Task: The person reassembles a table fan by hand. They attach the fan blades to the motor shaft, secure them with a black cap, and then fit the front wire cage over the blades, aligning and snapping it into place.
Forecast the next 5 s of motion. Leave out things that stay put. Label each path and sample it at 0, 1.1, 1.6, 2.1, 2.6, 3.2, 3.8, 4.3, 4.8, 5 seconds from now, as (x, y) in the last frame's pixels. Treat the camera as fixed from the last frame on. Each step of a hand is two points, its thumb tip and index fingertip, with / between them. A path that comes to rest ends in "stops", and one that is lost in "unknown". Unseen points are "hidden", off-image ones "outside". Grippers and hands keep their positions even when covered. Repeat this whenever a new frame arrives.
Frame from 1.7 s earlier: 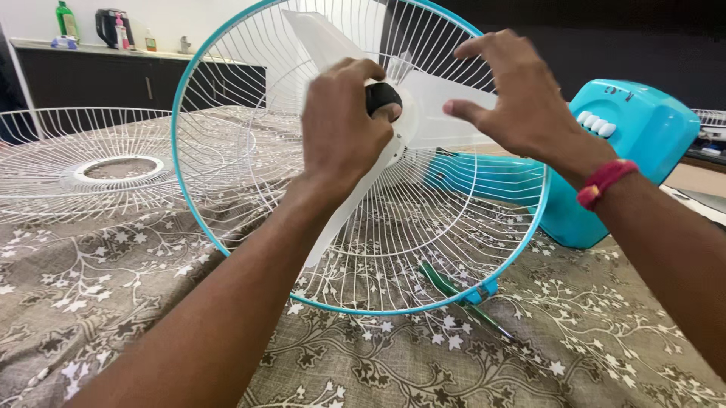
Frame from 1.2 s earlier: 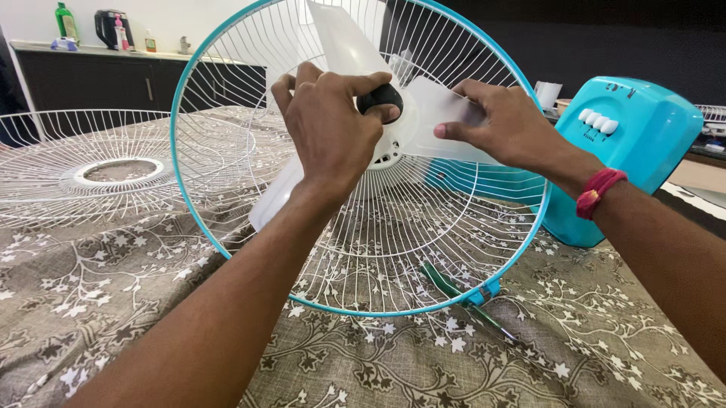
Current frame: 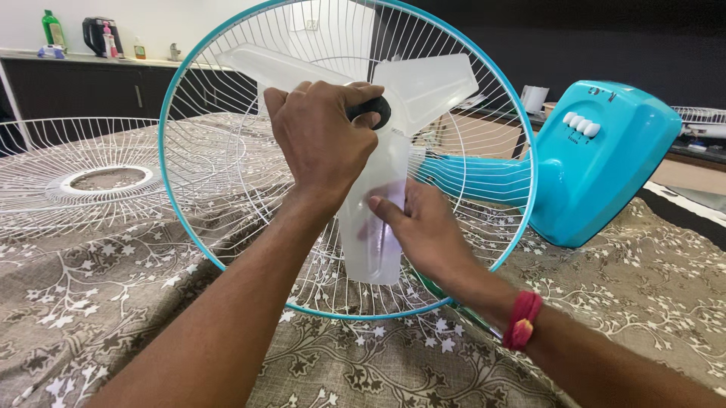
white wire front fan cage: (107, 180) (88, 172) (56, 159) (86, 72) outside (61, 8) (312, 23) (386, 90) (377, 112) (371, 117)
left hand: (370, 116)/(377, 92) (164, 186)/(136, 209) (122, 162)/(130, 157) (48, 53)/(57, 51) outside (72, 1)/(108, 8) (112, 86)/(155, 85) (128, 95)/(172, 108) (206, 105)/(203, 147) (194, 115)/(203, 167)
right hand: (370, 199)/(366, 204) (361, 322)/(365, 310) (357, 306)/(362, 290) (356, 311)/(366, 292) (379, 201)/(370, 199) (423, 169)/(437, 136) (651, 20)/(513, 50) (564, 63)/(558, 71) (538, 85)/(544, 103) (532, 93)/(524, 104)

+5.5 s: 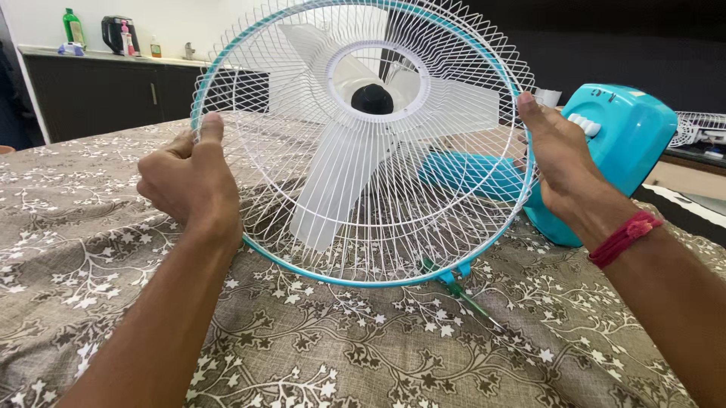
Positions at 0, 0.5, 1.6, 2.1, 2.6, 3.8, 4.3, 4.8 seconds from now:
left hand: (212, 123)/(209, 143) (210, 133)/(199, 144) (217, 127)/(190, 140) (222, 125)/(203, 154) (227, 109)/(192, 114) (268, 3)/(252, 30) outside/(303, 4) unknown
right hand: (528, 99)/(525, 108) (523, 98)/(511, 103) (521, 107)/(518, 115) (533, 104)/(512, 134) (538, 100)/(496, 116) (549, 109)/(516, 127) (548, 110)/(510, 131) (547, 113)/(521, 124)

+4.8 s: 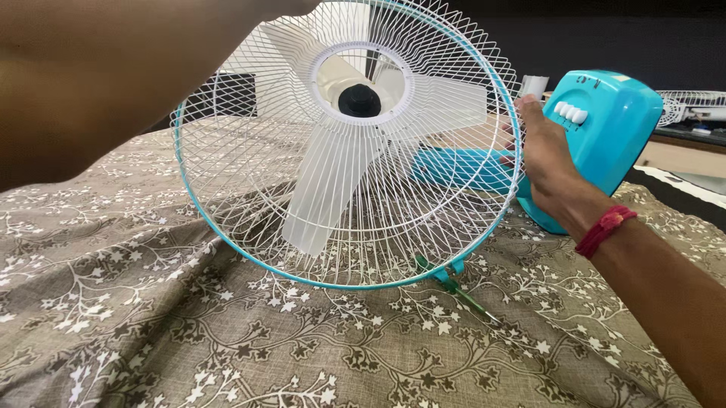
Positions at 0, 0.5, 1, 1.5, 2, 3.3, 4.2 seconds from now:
right hand: (531, 101)/(507, 113) (533, 102)/(509, 111) (531, 97)/(506, 127) (531, 100)/(499, 130) (485, 112)/(514, 88) (461, 175)/(470, 127) (455, 285)/(462, 281)

